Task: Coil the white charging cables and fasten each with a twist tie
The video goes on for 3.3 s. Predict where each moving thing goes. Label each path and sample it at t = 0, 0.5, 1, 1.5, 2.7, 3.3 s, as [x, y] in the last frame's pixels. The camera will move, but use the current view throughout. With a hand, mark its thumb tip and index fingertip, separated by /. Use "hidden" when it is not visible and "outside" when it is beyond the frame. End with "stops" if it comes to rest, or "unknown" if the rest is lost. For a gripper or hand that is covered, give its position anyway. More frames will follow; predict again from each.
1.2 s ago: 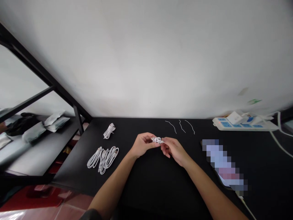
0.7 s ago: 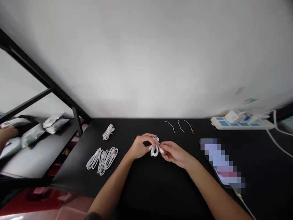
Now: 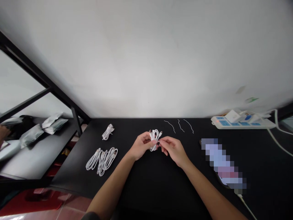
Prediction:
coiled white charging cable: [155, 139] [155, 138] [154, 138] [152, 162] [132, 156] [114, 155]
white twist tie: hidden hidden [159, 141] [159, 152] [158, 128] [157, 125]
left hand: [157, 142]/[156, 138] [157, 140]/[155, 139] [158, 141]/[154, 137] [148, 165]/[153, 164] [131, 158]/[132, 154] [114, 149]/[114, 147]
right hand: [160, 140]/[159, 144] [159, 140]/[161, 144] [159, 140]/[161, 144] [161, 147]/[162, 149] [162, 134]/[162, 133] [160, 124]/[161, 127]

